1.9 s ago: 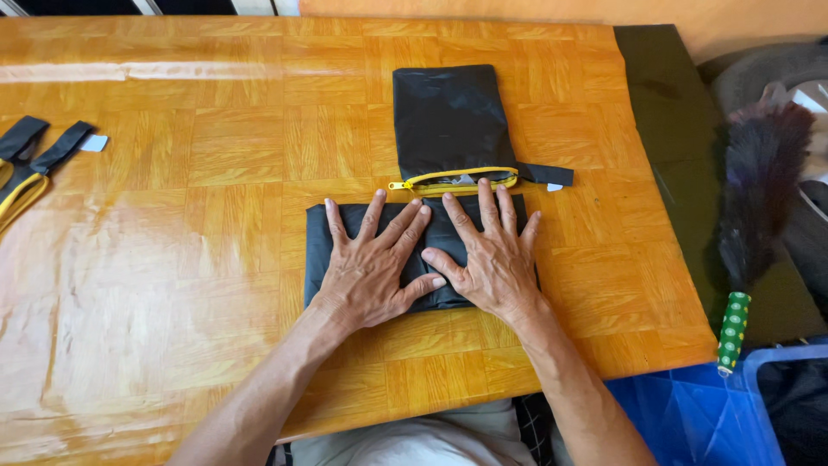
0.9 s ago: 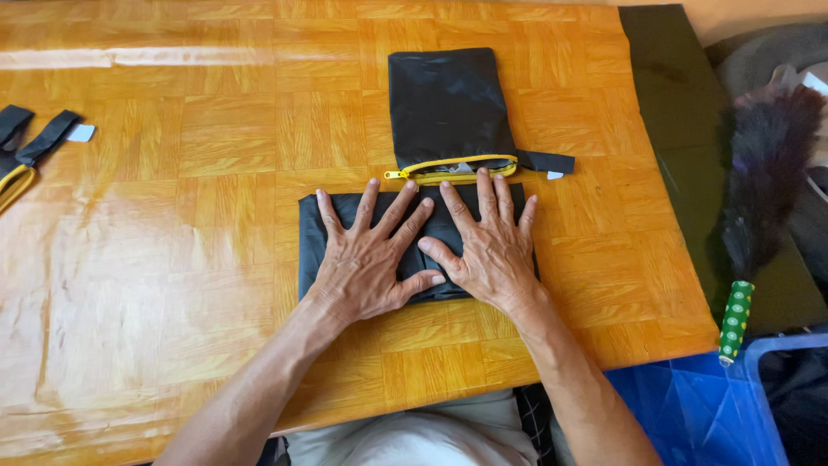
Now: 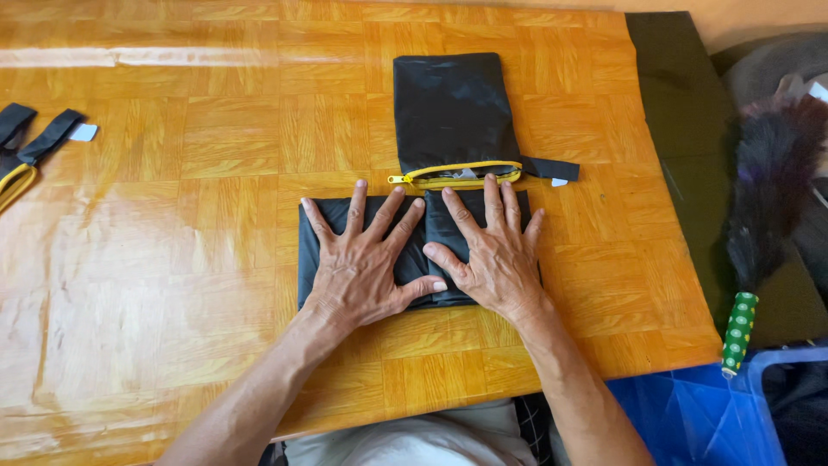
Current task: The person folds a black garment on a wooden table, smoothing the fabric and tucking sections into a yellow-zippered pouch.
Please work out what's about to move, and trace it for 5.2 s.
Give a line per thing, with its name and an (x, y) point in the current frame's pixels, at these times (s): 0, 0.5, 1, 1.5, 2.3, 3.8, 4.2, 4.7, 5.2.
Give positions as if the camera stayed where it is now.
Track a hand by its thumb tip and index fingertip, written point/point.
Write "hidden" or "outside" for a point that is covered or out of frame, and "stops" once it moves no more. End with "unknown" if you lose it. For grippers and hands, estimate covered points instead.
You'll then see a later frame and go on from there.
left hand: (446, 284)/(422, 204) (439, 289)/(439, 219) (439, 289)/(434, 220) (439, 287)/(433, 219) (433, 289)/(410, 204) (436, 291)/(421, 211) (435, 290)/(422, 208) (433, 292)/(422, 212) (438, 289)/(426, 207)
right hand: (429, 250)/(445, 190) (427, 251)/(445, 191) (432, 241)/(477, 170) (455, 223)/(477, 171) (420, 233)/(422, 194) (467, 216)/(490, 185) (421, 239)/(485, 191) (470, 209)/(519, 172) (519, 190)/(520, 183)

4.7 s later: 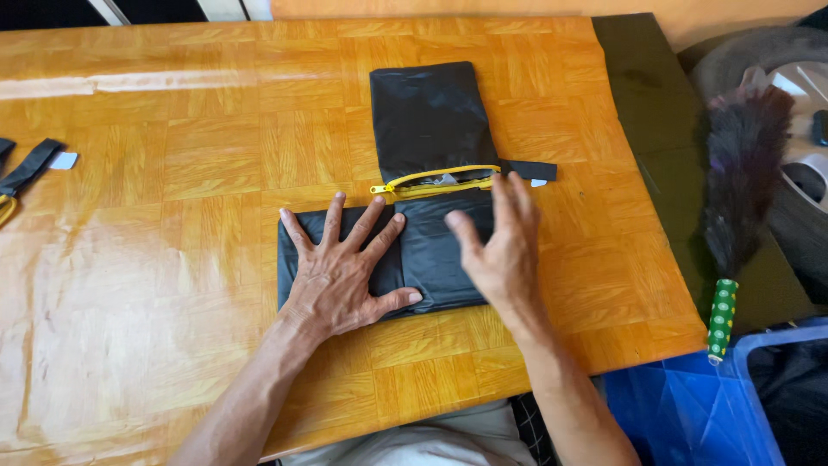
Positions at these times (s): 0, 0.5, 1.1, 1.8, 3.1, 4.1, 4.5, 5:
left hand: (419, 298)/(404, 219) (423, 294)/(408, 214) (426, 287)/(408, 210) (420, 275)/(404, 208) (320, 212)/(294, 216) (393, 263)/(389, 219) (390, 277)/(395, 231) (401, 298)/(394, 236)
right hand: (451, 214)/(496, 175) (500, 193)/(501, 186) (495, 192)/(504, 182) (420, 233)/(430, 188) (402, 247)/(410, 195) stops

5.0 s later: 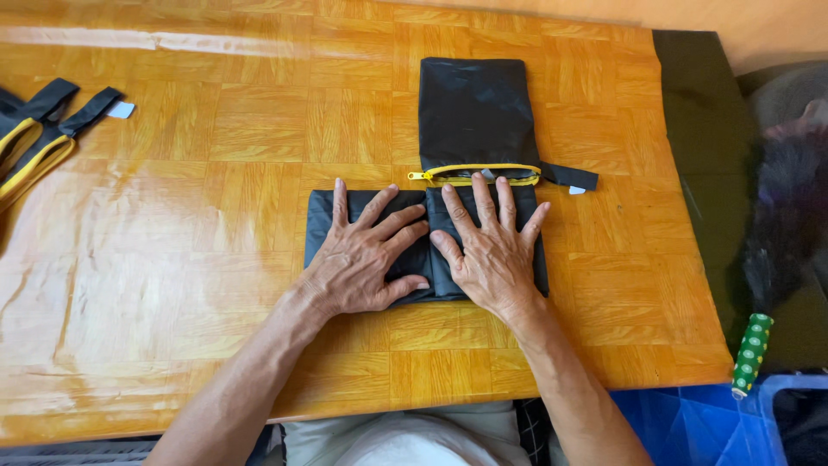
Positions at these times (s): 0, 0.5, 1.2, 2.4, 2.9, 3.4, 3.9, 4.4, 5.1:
folded black garment: (426, 245) (426, 246) (426, 244) (375, 240) (357, 239) (405, 237) (420, 232) (419, 244) (422, 245)
left hand: (428, 285)/(429, 224) (426, 283)/(428, 202) (427, 279)/(433, 225) (373, 223)/(377, 171) (309, 151)/(297, 180) (389, 243)/(352, 151) (416, 254)/(376, 212) (421, 278)/(383, 230) (405, 265)/(385, 229)
right hand: (434, 232)/(445, 187) (433, 235)/(443, 189) (500, 241)/(562, 192) (408, 287)/(416, 215) (393, 301)/(340, 234) (419, 243)/(473, 149) (420, 252)/(480, 189) (391, 316)/(438, 217) (351, 283)/(392, 262)

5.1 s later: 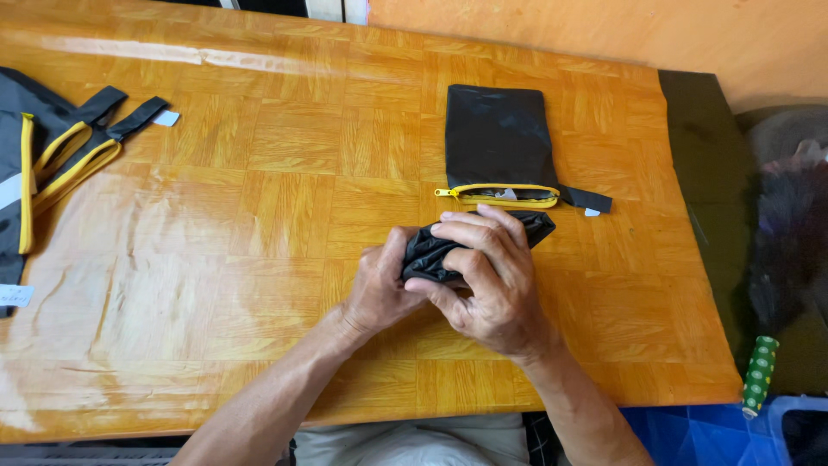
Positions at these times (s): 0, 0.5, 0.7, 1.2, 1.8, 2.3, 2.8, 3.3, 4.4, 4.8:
folded black garment: (463, 255) (467, 250) (463, 238) (431, 215) (434, 209) (441, 216) (442, 225) (435, 232) (443, 250) (436, 240)
left hand: (440, 274)/(420, 240) (436, 277)/(416, 251) (424, 262)/(402, 242) (415, 233)/(384, 204) (427, 231)/(386, 206) (433, 239)/(393, 213) (431, 245)/(393, 219) (416, 230)/(415, 192) (405, 207)/(409, 184) (396, 196)/(396, 157)
right hand: (406, 286)/(445, 268) (385, 254)/(415, 237) (369, 235)/(407, 230) (404, 217)/(450, 167) (442, 208)/(500, 185) (462, 219)/(501, 184) (481, 199)/(507, 191) (477, 177)/(484, 177) (454, 205)/(470, 184) (435, 210)/(446, 189)

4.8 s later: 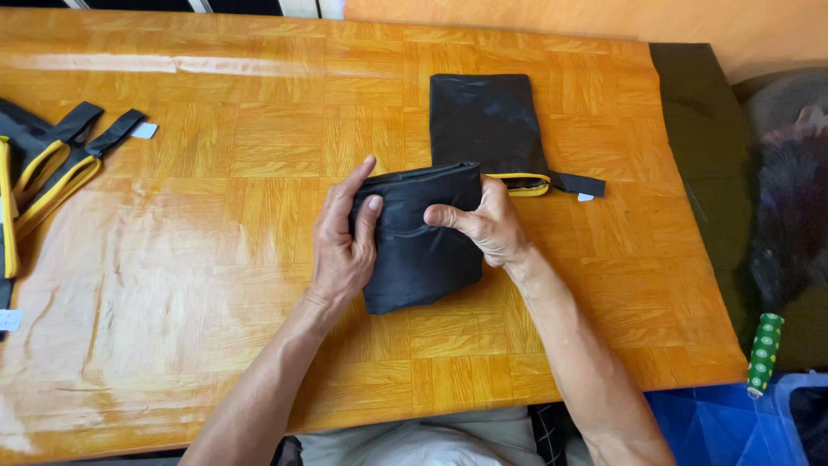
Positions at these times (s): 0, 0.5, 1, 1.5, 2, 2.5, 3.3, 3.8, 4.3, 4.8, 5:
folded black garment: (419, 238) (407, 217) (400, 215) (385, 186) (382, 188) (398, 236) (419, 251) (428, 257) (422, 251) (433, 258) (439, 259)
left hand: (374, 196)/(370, 156) (381, 198)/(374, 158) (369, 190)/(356, 152) (350, 179)/(306, 139) (398, 244)/(360, 202) (398, 216)/(342, 134) (413, 228)/(393, 209) (419, 217)/(359, 153) (486, 327)/(440, 204) (413, 222)/(371, 187) (426, 225)/(388, 188)
right hand: (417, 208)/(428, 185) (423, 212)/(423, 189) (422, 219)/(420, 190) (415, 203)/(467, 149) (379, 252)/(410, 182) (425, 202)/(426, 174) (459, 170)/(460, 191) (442, 174)/(459, 192) (433, 175)/(451, 192) (440, 188)/(450, 191) (439, 187)/(455, 187)

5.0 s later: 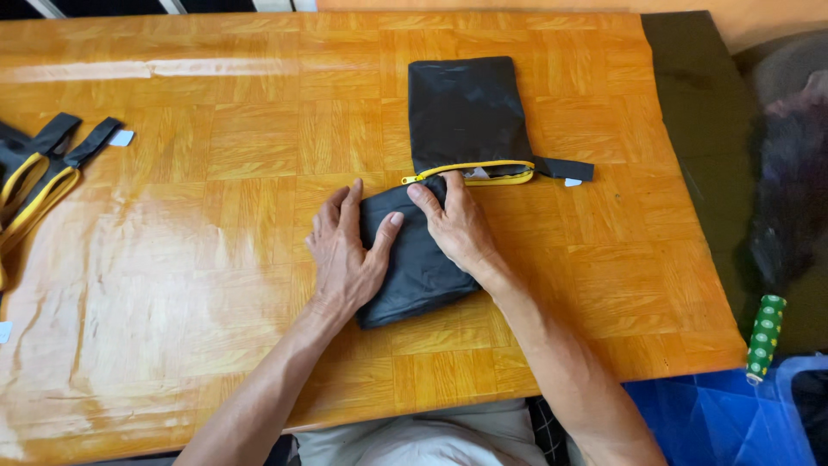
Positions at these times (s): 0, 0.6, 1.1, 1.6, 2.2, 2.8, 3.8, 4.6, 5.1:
folded black garment: (417, 254) (469, 249) (472, 220) (464, 226) (448, 232) (448, 241) (453, 254) (452, 257) (448, 258)
black pouch with yellow zipper: (468, 118) (465, 113) (398, 127) (400, 135) (385, 117) (374, 131) (371, 154) (374, 153) (362, 163)
left hand: (400, 220)/(361, 184) (439, 164)/(439, 162) (397, 182)/(399, 178) (410, 193)/(408, 188) (444, 163)/(444, 152) (445, 158)/(440, 153) (451, 159)/(448, 159) (454, 163)/(448, 162) (444, 161)/(439, 165)
right hand: (411, 180)/(432, 179) (458, 176)/(476, 186) (488, 153)/(498, 162) (473, 160)/(485, 161) (463, 163)/(488, 153) (456, 173)/(468, 153) (445, 177)/(455, 160) (451, 181)/(463, 165) (437, 182)/(447, 168)

